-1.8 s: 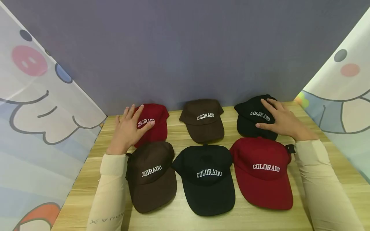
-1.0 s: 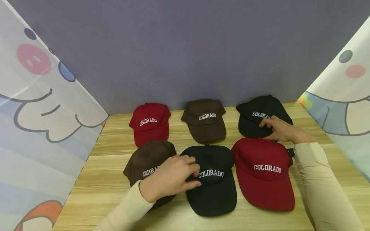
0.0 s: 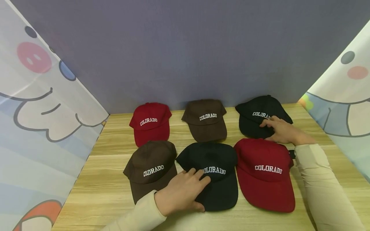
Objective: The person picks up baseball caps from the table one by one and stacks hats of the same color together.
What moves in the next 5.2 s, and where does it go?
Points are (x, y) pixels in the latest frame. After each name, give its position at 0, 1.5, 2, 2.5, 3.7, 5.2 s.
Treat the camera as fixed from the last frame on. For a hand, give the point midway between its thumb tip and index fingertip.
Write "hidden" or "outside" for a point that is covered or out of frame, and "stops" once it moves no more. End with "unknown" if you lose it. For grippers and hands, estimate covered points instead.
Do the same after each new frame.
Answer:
black baseball cap: (262, 117) (261, 103) (256, 103) (252, 110) (236, 141) (210, 148)
left hand: (206, 202) (208, 195) (206, 192) (194, 174) (186, 163) (193, 147)
right hand: (266, 136) (289, 98) (293, 99) (297, 109) (285, 139) (220, 163)

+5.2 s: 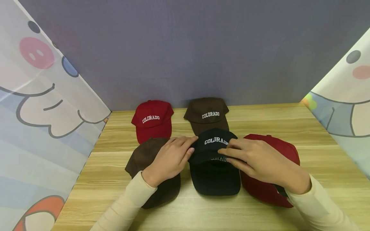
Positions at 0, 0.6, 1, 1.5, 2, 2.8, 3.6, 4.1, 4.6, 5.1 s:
black baseball cap: (214, 146) (216, 159) (217, 164) (216, 166) (215, 167) (212, 177) stops
brown baseball cap: (147, 164) (147, 164) (147, 164) (147, 164) (147, 164) (147, 164) (154, 172) (154, 171) (155, 167) (155, 167)
left hand: (196, 146) (211, 162) (214, 170) (214, 172) (212, 171) (154, 143) (134, 151) (135, 149) (140, 143) (140, 141)
right hand: (224, 161) (224, 187) (222, 194) (220, 160) (217, 154) (217, 158) (216, 158) (221, 129) (218, 132) (214, 136)

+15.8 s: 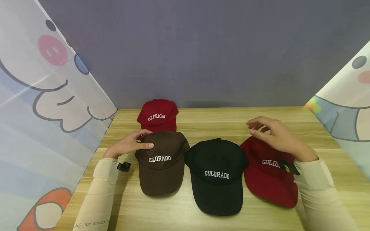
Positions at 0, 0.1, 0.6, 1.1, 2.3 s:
right hand: (251, 130) (259, 128) (281, 139) (284, 139) (285, 138)

